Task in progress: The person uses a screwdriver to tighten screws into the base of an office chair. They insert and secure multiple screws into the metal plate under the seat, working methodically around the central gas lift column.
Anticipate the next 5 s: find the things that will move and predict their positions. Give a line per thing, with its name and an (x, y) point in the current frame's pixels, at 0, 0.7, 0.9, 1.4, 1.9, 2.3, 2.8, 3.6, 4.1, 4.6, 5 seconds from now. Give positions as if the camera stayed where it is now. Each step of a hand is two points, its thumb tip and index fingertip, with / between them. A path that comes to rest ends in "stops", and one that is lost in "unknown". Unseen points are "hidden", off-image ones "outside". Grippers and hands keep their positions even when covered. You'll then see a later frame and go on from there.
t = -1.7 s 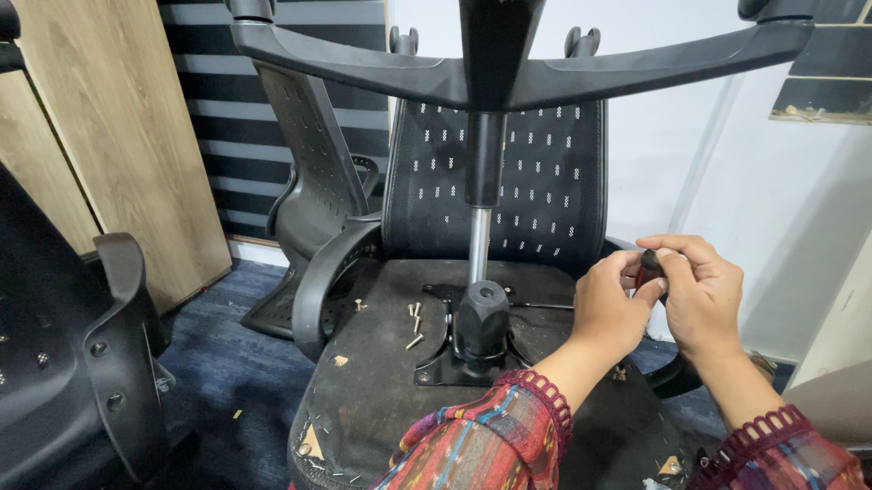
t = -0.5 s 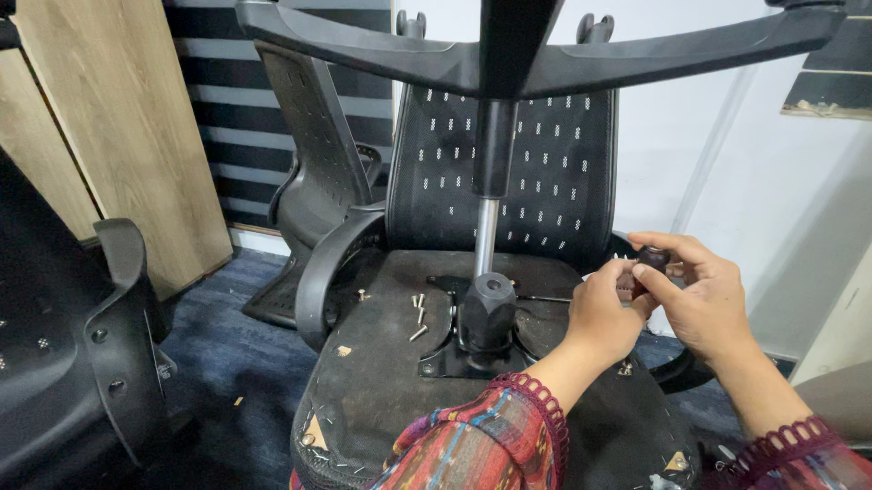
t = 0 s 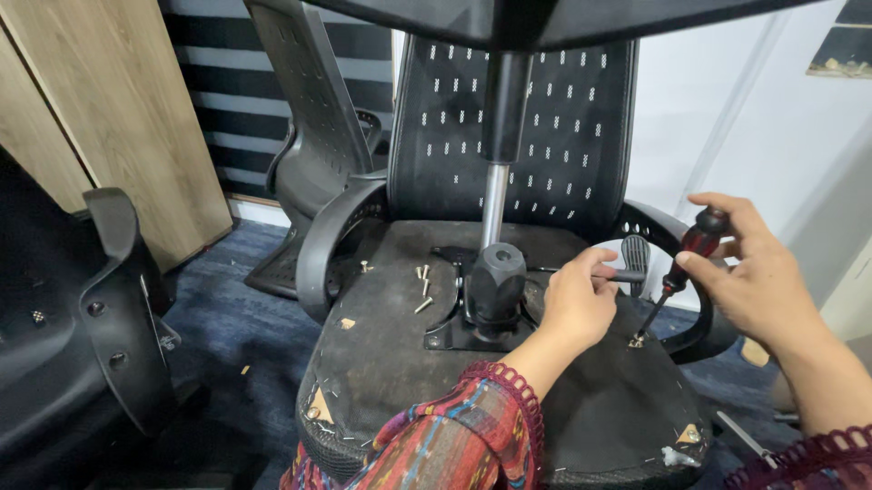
red and black screwdriver: (680, 269) (647, 282) (613, 305) (584, 320) (591, 329) stops
left hand: (611, 285)/(612, 257) (590, 321)/(575, 288) (569, 309)/(575, 290) (578, 318)/(582, 306) (586, 325)/(582, 308) (586, 326)/(582, 306) (586, 331)/(584, 308) (589, 338)/(580, 297) (589, 337)/(579, 300) stops
right hand: (685, 262)/(698, 204) (663, 284)/(697, 257) (619, 318)/(645, 297) (591, 350)/(594, 329) (636, 336)/(636, 331) (637, 340)/(624, 327) (635, 342)/(642, 331) (643, 327)/(638, 313) (635, 336)/(644, 333) (638, 339)/(631, 324) (642, 334)/(635, 325)

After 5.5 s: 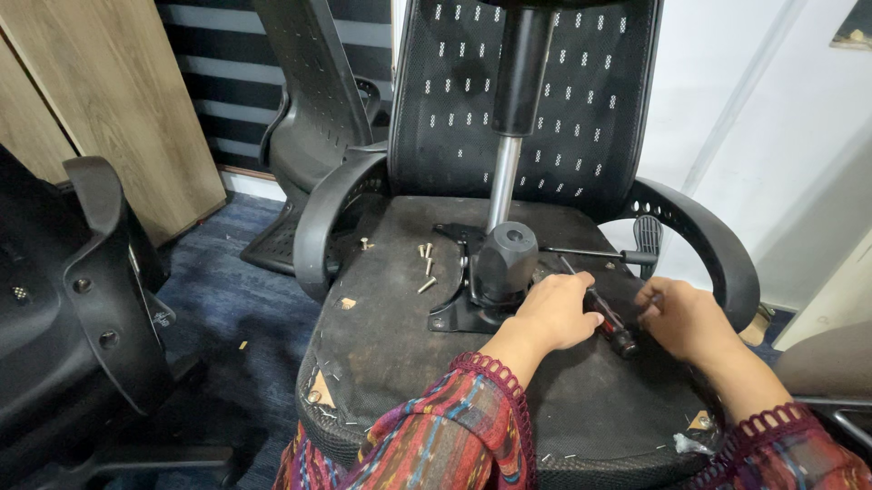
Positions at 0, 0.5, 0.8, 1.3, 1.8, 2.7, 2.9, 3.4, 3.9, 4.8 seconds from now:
silver screw: hidden hidden hidden hidden hidden hidden hidden (608, 254) (538, 181) hidden
left hand: (597, 318)/(587, 286) (598, 318)/(588, 287) (598, 319)/(586, 295) (599, 319)/(589, 289) (598, 318)/(588, 290) (600, 318)/(587, 287) (601, 320)/(586, 288) (615, 264)/(612, 247) (532, 186)/(525, 183) (411, 262)/(412, 254)
right hand: (647, 311)/(643, 300) (643, 315)/(649, 308) (647, 322)/(633, 308) (653, 316)/(639, 306) (649, 313)/(644, 308) (645, 310)/(639, 307) (647, 302)/(641, 300) (624, 249)/(626, 239) (601, 235)/(595, 240) (575, 279)/(577, 286)

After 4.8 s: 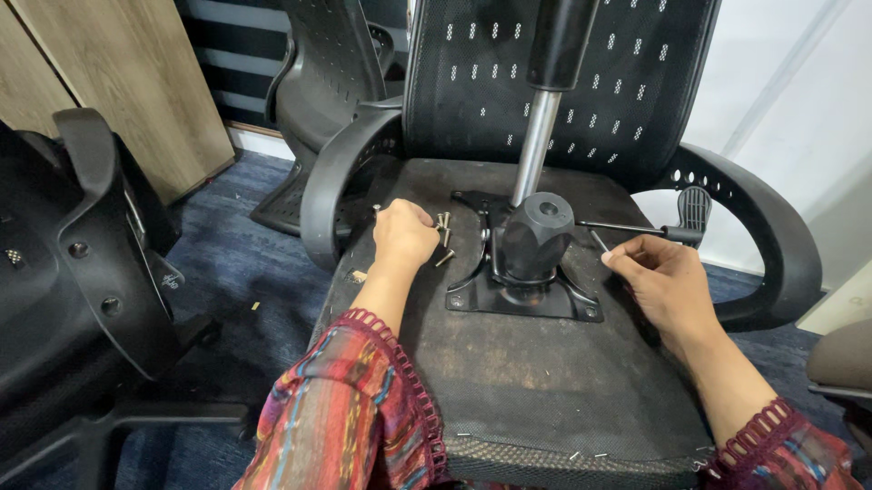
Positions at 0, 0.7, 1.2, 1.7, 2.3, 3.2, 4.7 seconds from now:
red and black screwdriver: (613, 259) (613, 259) (613, 259) (624, 283) (703, 231) (706, 168) (689, 170)
left hand: (426, 230)/(428, 222) (466, 257)/(423, 223) (478, 265)/(428, 221) (441, 242)/(427, 219) (445, 217)/(435, 207) (595, 202)/(588, 195) (598, 206)/(588, 196)
right hand: (608, 256)/(609, 263) (611, 291)/(617, 279) (613, 293)/(618, 285) (629, 309)/(632, 269) (732, 224)/(765, 199) (712, 154)/(748, 123) (699, 159)/(727, 121)

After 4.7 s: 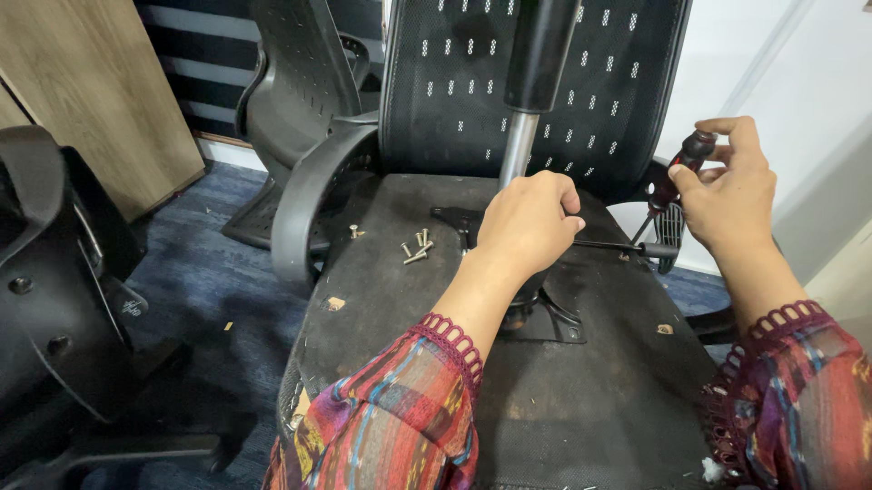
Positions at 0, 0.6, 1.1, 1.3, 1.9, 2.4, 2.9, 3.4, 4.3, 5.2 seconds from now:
red and black screwdriver: (670, 186) (676, 192) (660, 195) (651, 197) (649, 196) (648, 199) (652, 194) (652, 193) (653, 192) (666, 191)
left hand: (579, 221)/(569, 211) (615, 223)/(606, 200) (650, 206)/(648, 159) (666, 188)/(651, 151) (657, 172)/(646, 158) (658, 177)/(645, 165) (651, 186)/(646, 165) (651, 190)/(648, 167) (651, 198)/(653, 177) (652, 203)/(656, 177)
right hand: (678, 170)/(705, 132) (708, 153)/(710, 134) (671, 149)/(680, 134) (671, 147)/(669, 136) (661, 141)/(666, 131) (652, 145)/(657, 134) (673, 141)/(659, 137) (679, 142)/(668, 137) (674, 149)/(678, 142) (705, 140)/(692, 130)

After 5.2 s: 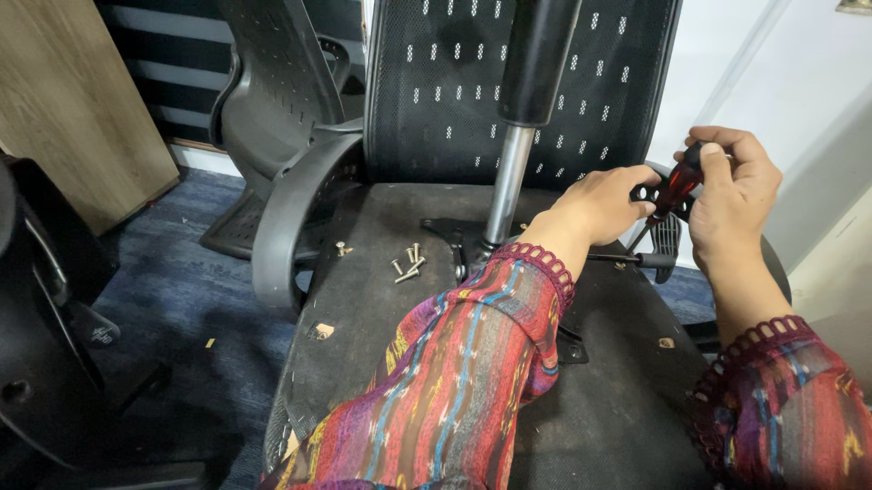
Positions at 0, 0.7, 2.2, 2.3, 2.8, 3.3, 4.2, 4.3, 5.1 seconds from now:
right hand: (709, 144)/(694, 133) (703, 142)/(686, 133) (692, 138)/(686, 134) (696, 141)/(684, 131) (696, 143)/(687, 135) (691, 147)/(690, 142) (707, 146)/(687, 137) (704, 145)/(684, 137) (678, 150)/(679, 139)

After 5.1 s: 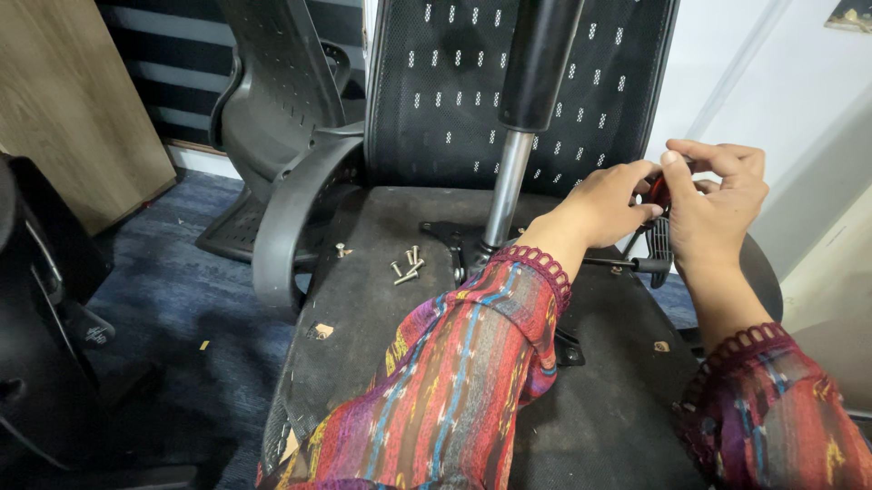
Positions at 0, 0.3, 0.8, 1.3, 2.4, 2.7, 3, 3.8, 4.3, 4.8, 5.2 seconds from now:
right hand: (672, 160)/(673, 149) (673, 157)/(658, 149) (661, 157)/(653, 148) (658, 165)/(658, 155) (689, 159)/(677, 148) (672, 161)/(675, 143) (692, 162)/(681, 144) (688, 157)/(679, 145) (685, 160)/(675, 141) (683, 157)/(668, 146) (673, 161)/(672, 153)

